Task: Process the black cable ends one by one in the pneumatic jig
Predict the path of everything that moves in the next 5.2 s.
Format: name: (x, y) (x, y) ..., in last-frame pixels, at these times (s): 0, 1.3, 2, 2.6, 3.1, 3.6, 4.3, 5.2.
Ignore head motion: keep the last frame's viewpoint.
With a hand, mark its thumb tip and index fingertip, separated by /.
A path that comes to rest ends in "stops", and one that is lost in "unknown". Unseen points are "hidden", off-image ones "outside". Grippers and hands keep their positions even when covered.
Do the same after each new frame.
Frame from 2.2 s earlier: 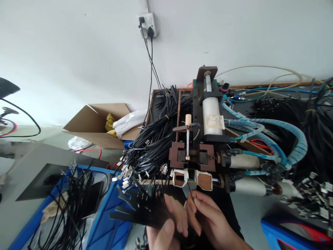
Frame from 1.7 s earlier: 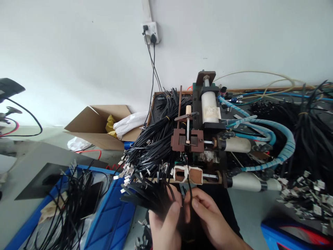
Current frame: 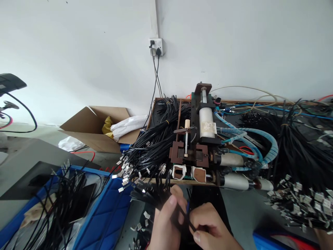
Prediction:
bundle of black cables: (165, 203) (159, 200) (163, 200) (165, 206) (166, 205) (171, 239) (167, 210) (154, 213)
left hand: (172, 195)/(179, 206) (166, 195)/(169, 190) (172, 194)/(174, 199) (180, 198)/(175, 202) (177, 195)/(174, 196) (189, 237)/(185, 229) (178, 200)/(175, 197) (167, 210)/(164, 208)
right hand: (190, 236)/(202, 238) (187, 198)/(186, 214) (186, 199)/(183, 213) (179, 213)/(183, 209) (233, 201)/(206, 217) unknown

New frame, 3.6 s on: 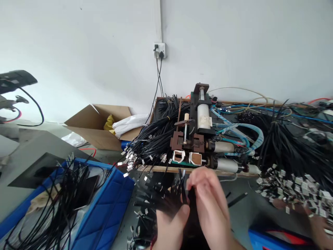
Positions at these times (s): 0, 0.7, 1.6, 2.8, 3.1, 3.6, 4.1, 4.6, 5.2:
bundle of black cables: (171, 204) (167, 186) (157, 186) (159, 184) (161, 185) (159, 182) (159, 182) (157, 183) (158, 181)
left hand: (186, 201)/(182, 199) (177, 176)/(175, 177) (168, 180)/(166, 181) (171, 176)/(165, 175) (177, 175)/(169, 176) (172, 170)/(167, 172) (170, 176)/(169, 172) (166, 179)/(167, 174) (167, 176)/(169, 179)

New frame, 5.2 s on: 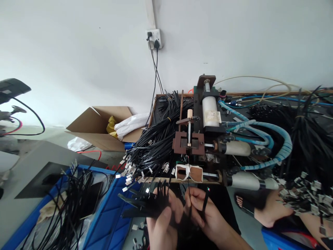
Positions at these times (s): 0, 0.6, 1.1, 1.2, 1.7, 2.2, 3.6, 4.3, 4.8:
bundle of black cables: (159, 206) (165, 204) (168, 207) (165, 206) (167, 202) (161, 202) (160, 199) (165, 199) (165, 199)
left hand: (168, 204)/(171, 205) (175, 199)/(173, 198) (179, 200)/(170, 194) (177, 198)/(171, 195) (184, 193)/(171, 183) (181, 192)/(167, 195) (172, 194)/(168, 192) (180, 192)/(172, 191) (184, 189)/(178, 186)
right hand: (189, 195)/(187, 205) (216, 189)/outside (182, 216)/(186, 221) (189, 209)/(189, 218) (188, 208)/(187, 216) (193, 193)/(187, 202) (191, 188)/(187, 193) (190, 221)/(207, 248) (186, 202)/(187, 216)

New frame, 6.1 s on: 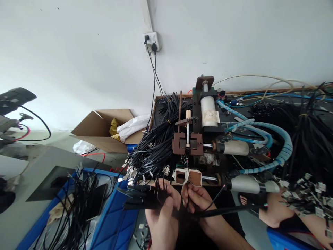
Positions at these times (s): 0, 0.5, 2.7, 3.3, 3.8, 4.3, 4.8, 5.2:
bundle of black cables: (159, 201) (165, 202) (164, 212) (159, 219) (159, 212) (159, 213) (161, 214) (176, 226)
left hand: (171, 193)/(166, 190) (179, 195)/(177, 198) (182, 202)/(173, 197) (165, 192)/(157, 197) (167, 187)/(160, 194) (167, 186)/(160, 193) (166, 187)/(161, 190) (175, 209)/(173, 204)
right hand: (186, 188)/(184, 197) (185, 209)/(184, 212) (187, 217)/(185, 227) (188, 190)/(183, 197) (188, 185)/(184, 193) (187, 186)/(184, 194) (192, 192)/(187, 205) (190, 234)/(194, 240)

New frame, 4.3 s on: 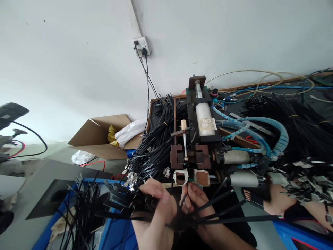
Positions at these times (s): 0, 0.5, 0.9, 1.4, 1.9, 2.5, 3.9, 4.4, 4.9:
bundle of black cables: (161, 217) (164, 219) (180, 229) (179, 222) (173, 219) (157, 228) (168, 226) (171, 219) (171, 223)
left hand: (166, 190)/(160, 198) (166, 191)/(162, 194) (177, 212)/(174, 207) (187, 208)/(181, 204) (170, 199)/(173, 202) (160, 219)/(163, 219) (171, 214)/(170, 210) (182, 207)/(177, 205) (173, 208)/(171, 212)
right hand: (188, 187)/(186, 196) (193, 193)/(189, 207) (194, 236)/(200, 241) (190, 224)/(191, 221) (192, 206)/(190, 208) (192, 195)/(189, 200) (195, 188)/(202, 218) (185, 224)/(186, 219) (193, 196)/(189, 201)

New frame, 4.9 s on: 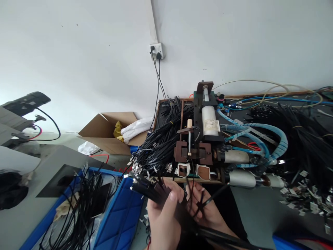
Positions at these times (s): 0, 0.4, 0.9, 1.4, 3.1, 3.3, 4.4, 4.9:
bundle of black cables: (172, 206) (173, 209) (171, 210) (173, 207) (172, 198) (173, 201) (179, 196) (177, 194)
left hand: (176, 189)/(174, 193) (173, 195)/(171, 196) (170, 196)/(168, 195) (175, 187)/(173, 191) (190, 198)/(184, 200) (193, 198)/(187, 200) (201, 196)/(196, 193) (199, 191)/(192, 191)
right hand: (193, 186)/(188, 193) (190, 179)/(186, 186) (187, 180)/(188, 194) (197, 200)/(193, 211) unknown

